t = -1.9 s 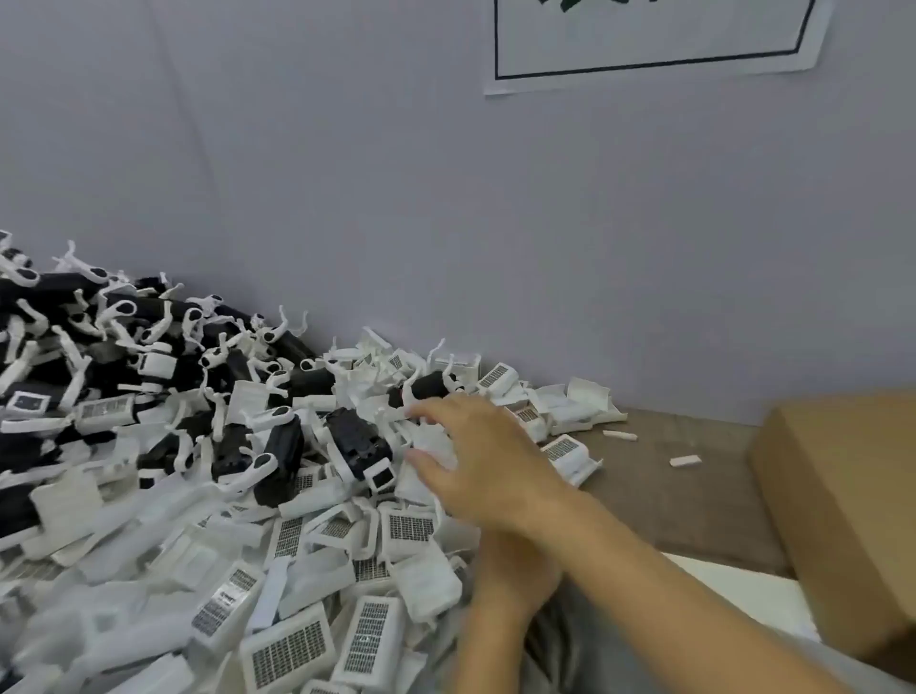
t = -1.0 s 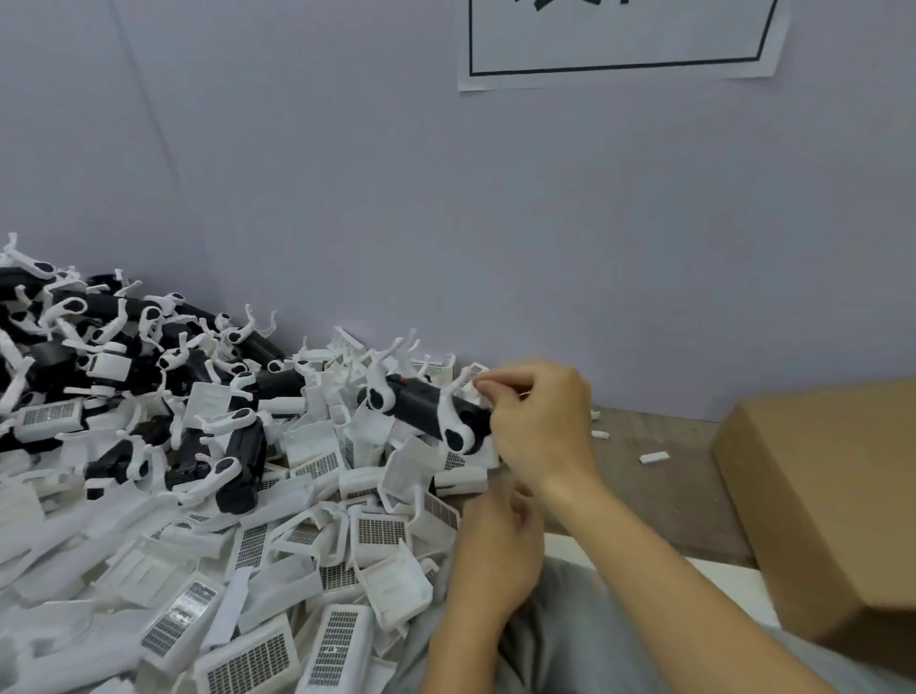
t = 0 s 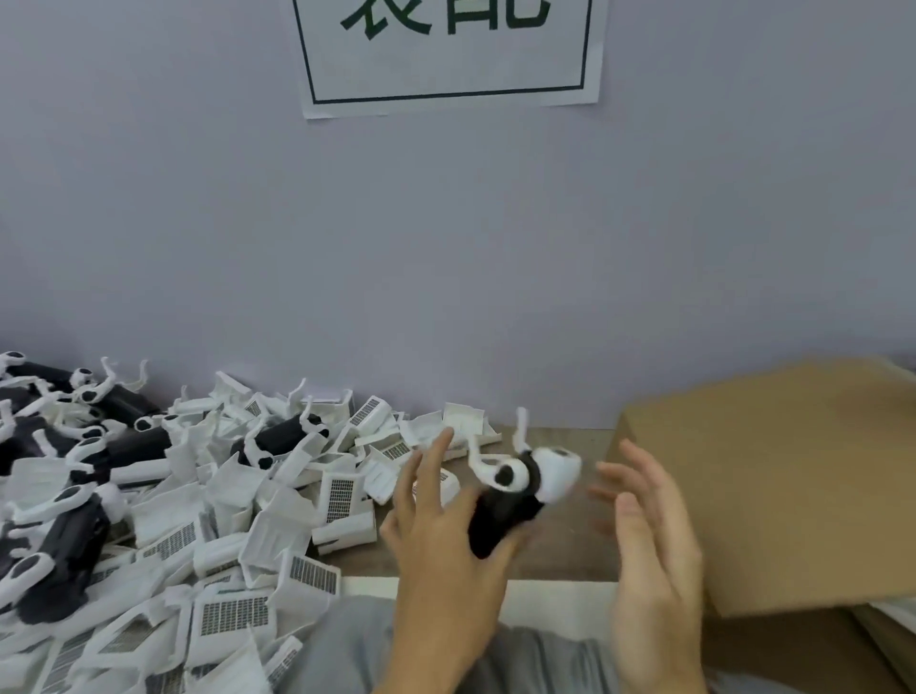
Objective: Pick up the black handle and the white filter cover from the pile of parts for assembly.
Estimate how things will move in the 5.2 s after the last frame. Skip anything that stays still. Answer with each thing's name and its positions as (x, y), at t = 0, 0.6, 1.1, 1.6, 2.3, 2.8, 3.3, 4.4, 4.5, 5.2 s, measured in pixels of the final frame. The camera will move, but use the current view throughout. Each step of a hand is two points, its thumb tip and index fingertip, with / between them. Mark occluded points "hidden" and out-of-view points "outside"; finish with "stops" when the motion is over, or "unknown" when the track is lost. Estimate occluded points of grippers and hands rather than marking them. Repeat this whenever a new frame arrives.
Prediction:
black body with white legs: (511, 497) (487, 485) (516, 493) (513, 497) (557, 514) (447, 500) (492, 488) (490, 491) (485, 491) (391, 476)
left hand: (546, 529)/(519, 491) (475, 474)/(506, 479) (511, 487)/(520, 476) (512, 483)/(524, 474) (543, 534)/(550, 508) (459, 459)/(472, 488) (478, 470)/(508, 473) (471, 472)/(496, 465) (469, 471)/(493, 467) (400, 454)/(411, 455)
right hand: (624, 494)/(615, 447) (467, 565)/(506, 476) (480, 547)/(507, 505) (486, 555)/(495, 521) (533, 487)/(570, 457) (522, 527)/(506, 510) (508, 520)/(487, 531) (503, 530)/(486, 540) (503, 532)/(483, 542) (509, 545)/(489, 525)

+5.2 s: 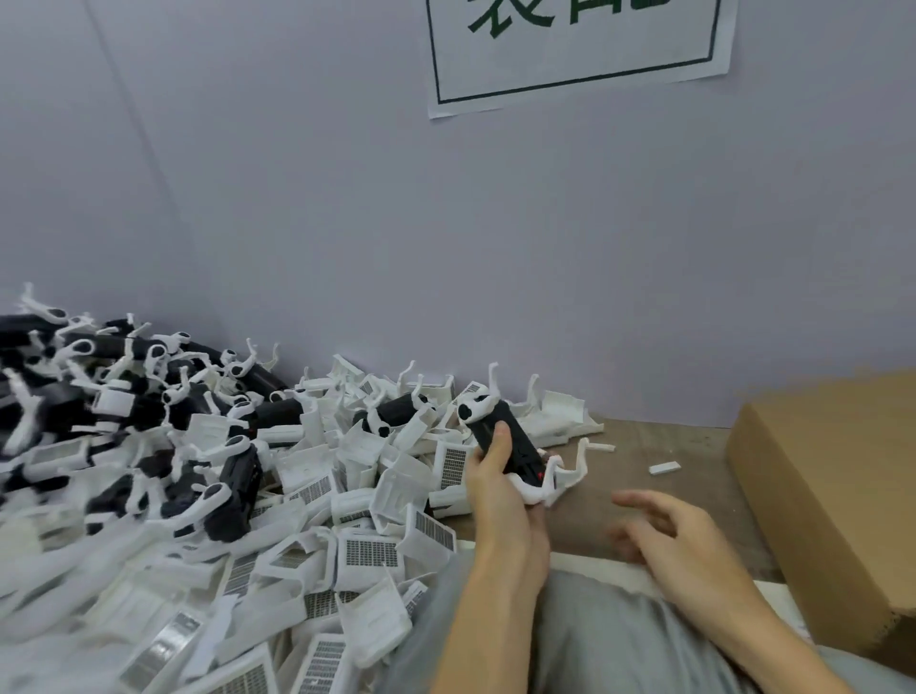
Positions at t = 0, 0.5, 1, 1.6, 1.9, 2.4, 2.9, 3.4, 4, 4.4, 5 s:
black body with white legs: (508, 444) (462, 422) (469, 432) (513, 442) (520, 442) (549, 445) (588, 423) (590, 451) (572, 436) (617, 452) (585, 451)
white grille filter cover: (533, 478) (525, 480) (582, 485) (607, 491) (619, 477) (593, 439) (598, 446) (591, 456) (577, 432) (633, 436) (589, 444)
left hand: (515, 426)/(524, 429) (448, 396)/(460, 402) (480, 400)/(477, 419) (531, 415)/(512, 431) (531, 419)/(517, 430) (542, 429)/(558, 427) (592, 431)/(588, 417) (572, 432)/(599, 452) (582, 428)/(591, 431) (533, 410)/(536, 420) (523, 405)/(531, 405)
right hand: (625, 527)/(603, 505) (533, 475)/(531, 489) (555, 494)/(569, 484) (575, 488)/(586, 461) (602, 466)/(602, 430) (573, 439)/(586, 424) (559, 444)/(599, 428) (594, 426)/(577, 437) (592, 435)/(582, 420) (637, 434)/(611, 471) (591, 495)/(576, 420)

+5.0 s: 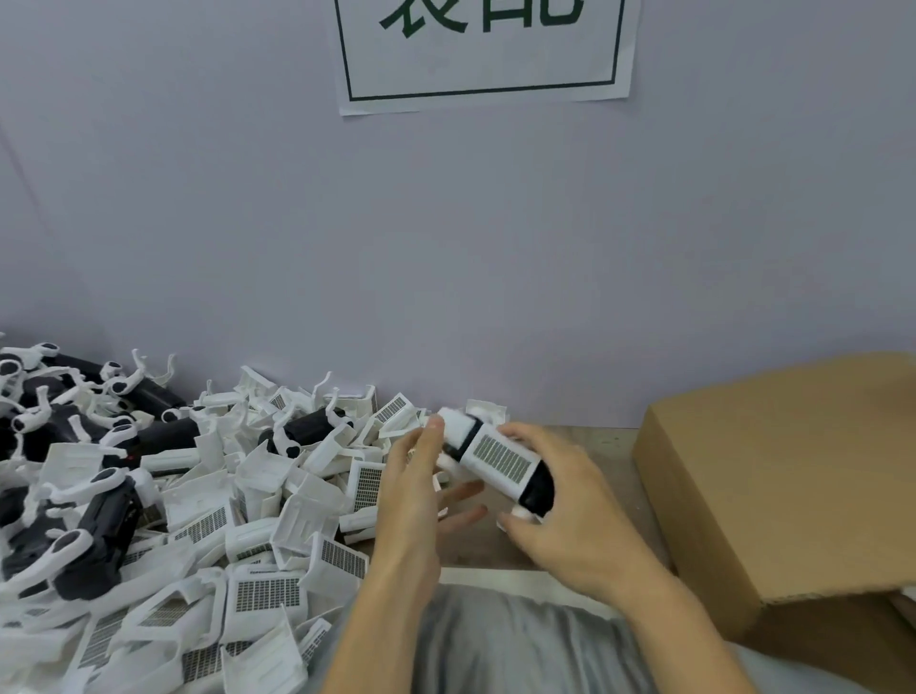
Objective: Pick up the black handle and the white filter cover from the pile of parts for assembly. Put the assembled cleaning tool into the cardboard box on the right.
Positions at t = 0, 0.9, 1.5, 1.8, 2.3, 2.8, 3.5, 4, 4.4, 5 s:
black body with white legs: (498, 465) (771, 323) hidden hidden hidden hidden hidden hidden hidden hidden
black body with white legs: (308, 428) (308, 428) (308, 428) (308, 428) hidden hidden (454, 486) (510, 463) stops
left hand: (437, 420)/(446, 419) (466, 449)/(484, 457) (485, 499)/(502, 490) (473, 505)/(499, 518) unknown
right hand: (504, 509)/(489, 434) (786, 343)/(752, 333) (727, 349)/(692, 334) (386, 441)/(367, 444) unknown

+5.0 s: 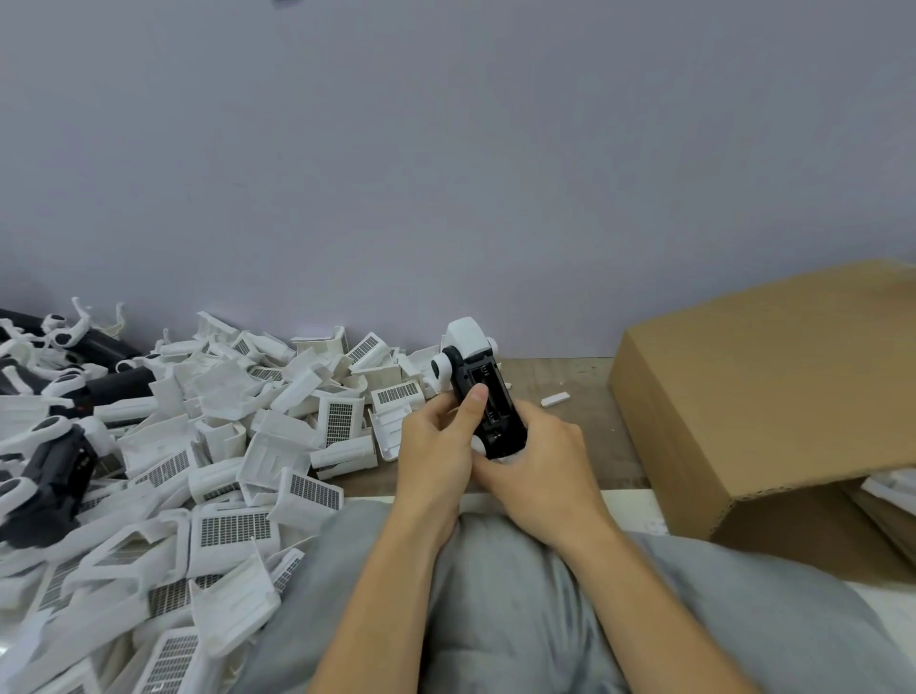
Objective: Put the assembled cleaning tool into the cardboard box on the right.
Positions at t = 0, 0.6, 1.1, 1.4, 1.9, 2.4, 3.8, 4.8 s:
black body with white legs: (481, 392) (539, 402) (493, 380) (392, 398) (457, 382) (459, 385) (462, 381) (433, 396)
white grille filter cover: (502, 449) (502, 449) (502, 449) (502, 449) hidden hidden hidden (528, 394)
left hand: (480, 387)/(496, 400) (527, 429)/(548, 421) (476, 392)/(492, 368) (373, 368)/(407, 373) (432, 375)/(475, 382) (434, 382)/(472, 381) (437, 371)/(493, 383) (469, 376)/(456, 386)
right hand: (459, 444)/(476, 432) (505, 382)/(534, 378) (487, 380)/(508, 352) (510, 403)/(488, 405) (468, 410)/(455, 421) (469, 431)/(457, 425) (474, 429)/(453, 421) (552, 396)/(530, 404)

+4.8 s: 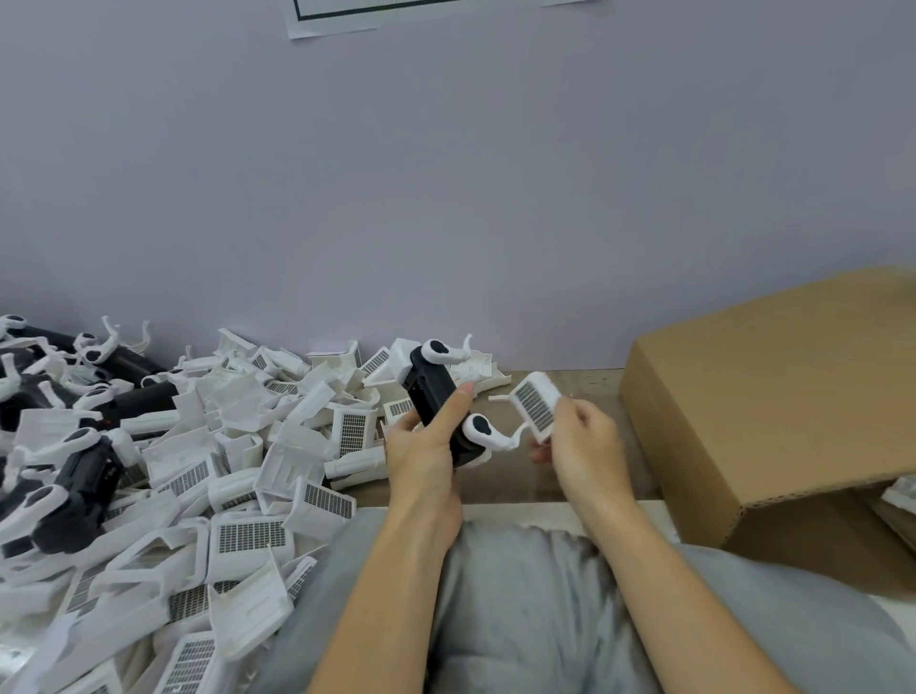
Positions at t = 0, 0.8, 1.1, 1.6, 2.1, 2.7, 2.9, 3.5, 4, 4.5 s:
black body with white legs: (444, 406) (481, 396) (479, 392) (490, 388) (493, 407) (495, 408) (490, 403) (466, 394) (458, 406) (450, 408)
white grille filter cover: (537, 403) (487, 395) (480, 390) (500, 397) (492, 412) (495, 408) (493, 402) (451, 392) (450, 398) (449, 404)
left hand: (478, 386)/(466, 396) (493, 394)/(503, 382) (496, 392)/(496, 380) (521, 415)/(504, 377) (502, 396)/(505, 382) (478, 383)/(510, 399) (485, 398)/(509, 394) (469, 383)/(484, 395) (434, 375)/(483, 379) (471, 380)/(434, 399)
right hand: (561, 405)/(540, 414) (522, 377)/(497, 381) (512, 388)/(497, 391) (486, 391)/(497, 401) (505, 384)/(487, 393) (505, 386)/(483, 396) (506, 398)/(489, 392) (489, 399)/(471, 394) (552, 386)/(517, 374) (497, 413)/(470, 408)

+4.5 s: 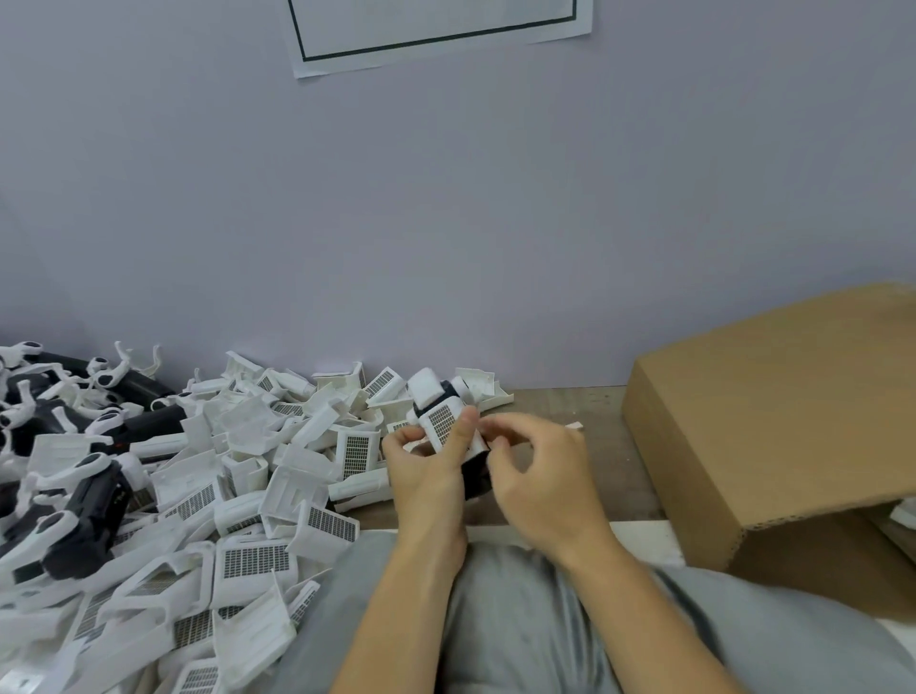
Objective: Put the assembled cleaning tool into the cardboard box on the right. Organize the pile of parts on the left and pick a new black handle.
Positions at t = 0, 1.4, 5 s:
black body with white legs: (451, 431) (517, 454) hidden
white grille filter cover: (449, 428) (535, 440) hidden
left hand: (472, 402)/(436, 421) (423, 414)/(438, 394) unknown
right hand: (497, 436)/(470, 430) (529, 481)/(517, 463) unknown

